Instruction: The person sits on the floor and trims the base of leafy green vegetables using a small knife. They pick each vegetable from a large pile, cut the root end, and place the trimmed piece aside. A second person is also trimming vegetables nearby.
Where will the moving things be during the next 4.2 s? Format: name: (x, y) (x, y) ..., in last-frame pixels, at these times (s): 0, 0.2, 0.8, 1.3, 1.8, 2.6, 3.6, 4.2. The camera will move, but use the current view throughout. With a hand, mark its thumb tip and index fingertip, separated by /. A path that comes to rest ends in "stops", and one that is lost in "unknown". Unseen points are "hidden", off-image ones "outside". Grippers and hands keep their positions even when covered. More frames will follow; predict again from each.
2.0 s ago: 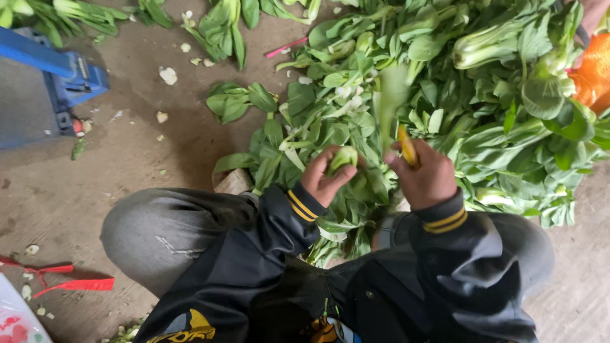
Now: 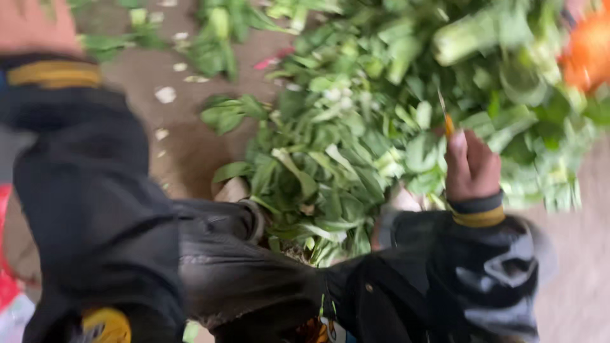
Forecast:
yellow utility knife: (447, 121) (447, 140) (581, 266) (555, 240) (476, 166) (401, 149) (373, 188) (397, 185)
slender bok choy: hidden hidden hidden (304, 120) (327, 168) (360, 188) (352, 186) (363, 197)
right hand: (453, 136)/(444, 142) (471, 149)/(461, 154) (595, 272)/(563, 256) (580, 254)/(547, 238) (486, 166)/(473, 162) (379, 177)/(380, 170) (368, 197)/(379, 176) (381, 206)/(381, 176)

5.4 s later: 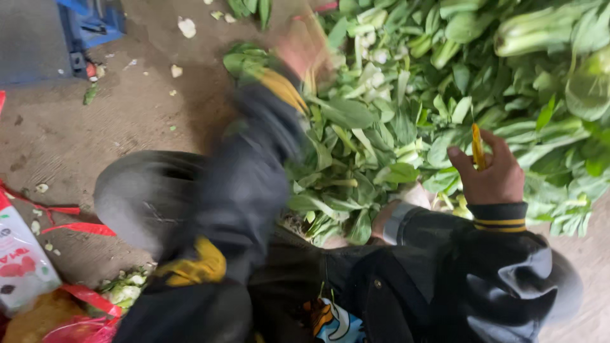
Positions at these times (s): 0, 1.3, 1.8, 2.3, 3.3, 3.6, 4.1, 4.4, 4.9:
yellow utility knife: (477, 143) (430, 166) (458, 155) (400, 142) (393, 166) (382, 169) (406, 161) (423, 156) (413, 156)
long-leaved bok choy: hidden (280, 52) (260, 64) (373, 103) (372, 136) (376, 142) (374, 165) (373, 159) (322, 127)
left hand: (335, 90)/(331, 71) (297, 101)/(305, 90) (286, 111)/(301, 88) (351, 130)/(359, 104) (372, 178)/(373, 139) (370, 181)/(371, 146) (369, 196)/(378, 157) (365, 193)/(374, 151) (308, 98)/(319, 92)
right hand: (449, 152)/(482, 133) (421, 180)/(441, 152) (438, 169)/(467, 142) (378, 156)/(403, 135) (393, 177)/(405, 163) (380, 179)/(398, 168) (394, 165)/(410, 165) (426, 162)/(423, 167) (418, 165)/(416, 163)

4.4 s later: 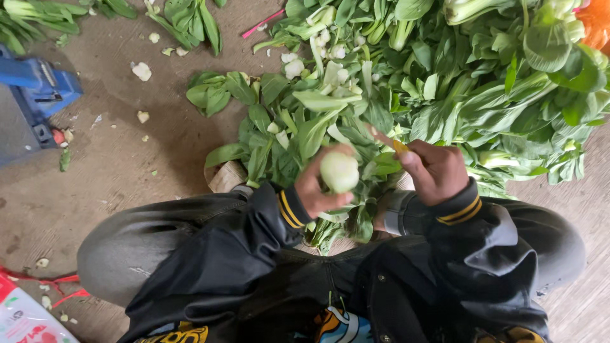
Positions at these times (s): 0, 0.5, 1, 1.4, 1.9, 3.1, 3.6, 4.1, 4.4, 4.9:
yellow utility knife: (396, 146) (387, 148) (393, 150) (377, 165) (378, 170) (383, 146) (391, 120) (405, 103) (477, 107) (593, 264)
long-leaved bok choy: (339, 171) (291, 142) (328, 169) (348, 175) (303, 132) (330, 171) (328, 184) hidden hidden hidden
large thick bok choy: (474, 9) (474, 9) (474, 9) (474, 9) (474, 9) (474, 9) (474, 9) (474, 9) (474, 9) outside
left hand: (350, 197)/(348, 153) (271, 116)/(283, 105) (311, 140)/(333, 131) (351, 207)/(344, 153) (315, 156)/(311, 115) (346, 186)/(342, 159) (336, 137)/(336, 122) outside (424, 130)/(446, 121) (502, 292)/(505, 271)
right hand: (400, 153)/(401, 155) (393, 157)/(393, 153) (362, 173)/(374, 141) (355, 195)/(365, 158) (361, 192)/(371, 156) (382, 153)/(391, 144) (400, 129)/(403, 124) (414, 112)/(409, 105) (477, 128)/(480, 113) outside

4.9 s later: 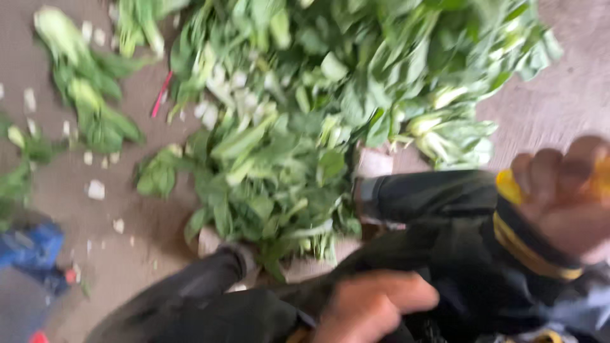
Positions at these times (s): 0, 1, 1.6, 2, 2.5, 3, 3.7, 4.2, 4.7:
yellow utility knife: (562, 183) (538, 106) (269, 147) (260, 129) (251, 182) (251, 198) (249, 201) (263, 186) (282, 138)
large thick bok choy: outside outside (246, 146) (252, 153) (239, 173) (254, 169) (251, 176) (250, 175) (252, 190)
left hand: (426, 298)/(430, 266) outside (230, 177)/(201, 143) (247, 201)/(156, 175) (246, 206)/(202, 163) (265, 196)/(220, 170) (263, 203)/(218, 174) (259, 195)/(212, 178) (268, 207)/(222, 185)
right hand: outside/(600, 156) (574, 123)/(488, 99) (255, 177)/(252, 141) (251, 177)/(239, 131) (248, 195)/(263, 158) (251, 211)/(279, 181) (251, 216)/(273, 183) (260, 200)/(286, 172) (285, 154)/(309, 146)

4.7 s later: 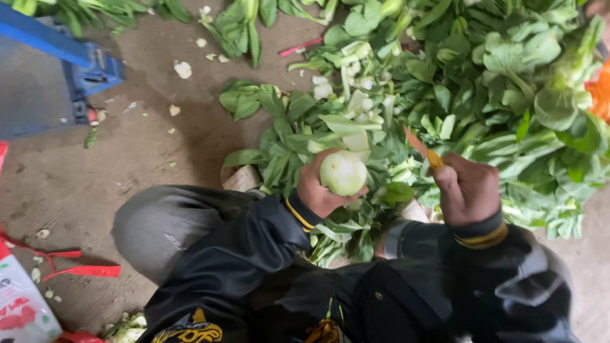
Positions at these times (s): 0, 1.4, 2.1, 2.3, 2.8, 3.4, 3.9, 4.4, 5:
yellow utility knife: (430, 155) (464, 173) (414, 157) (512, 117) (447, 164) (430, 156) (466, 122) (493, 137) outside
large thick bok choy: (343, 173) (330, 161) (382, 187) (456, 157) (409, 169) (394, 171) (365, 183) hidden hidden
left hand: (365, 194)/(343, 153) (295, 122)/(336, 123) (368, 209)/(369, 147) (351, 163)/(351, 132) (396, 213)/(372, 144) (397, 210)/(383, 173) (362, 190)/(355, 174) outside (403, 114)/(398, 104)
right hand: (437, 167)/(434, 175) (426, 178)/(452, 142) (390, 170)/(397, 143) (494, 151)/(468, 117) (402, 201)/(448, 124) (403, 165)/(433, 138) (440, 126)/(463, 110) (465, 145)/(493, 124) outside

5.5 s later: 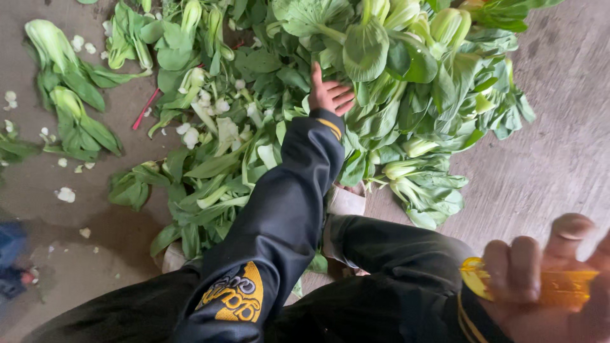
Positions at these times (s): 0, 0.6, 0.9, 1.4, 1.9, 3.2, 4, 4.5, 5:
yellow utility knife: (553, 286) (544, 220) (364, 139) (252, 176) (278, 228) (157, 182) (172, 261) (179, 244) (184, 185)
round-leaved bok choy: (368, 40) (343, 83) (254, 181) (229, 274) (226, 266) (101, 278) (74, 308) (77, 314) (120, 287)
left hand: (316, 65)/(341, 82) (333, 105)/(333, 94) (276, 201)/(269, 188) outside/(236, 303) (241, 270)/(244, 228) (127, 233)/(152, 203) (178, 263)/(145, 242) (176, 265)/(151, 242) (136, 232)/(159, 212)
right hand: (605, 288)/(602, 262) (490, 221)/(511, 184) (347, 144)/(345, 131) (287, 255)/(249, 225) (265, 267)/(262, 229) (143, 216)/(166, 171) (168, 279)/(189, 243) (174, 257)/(195, 229) (184, 192)/(204, 191)

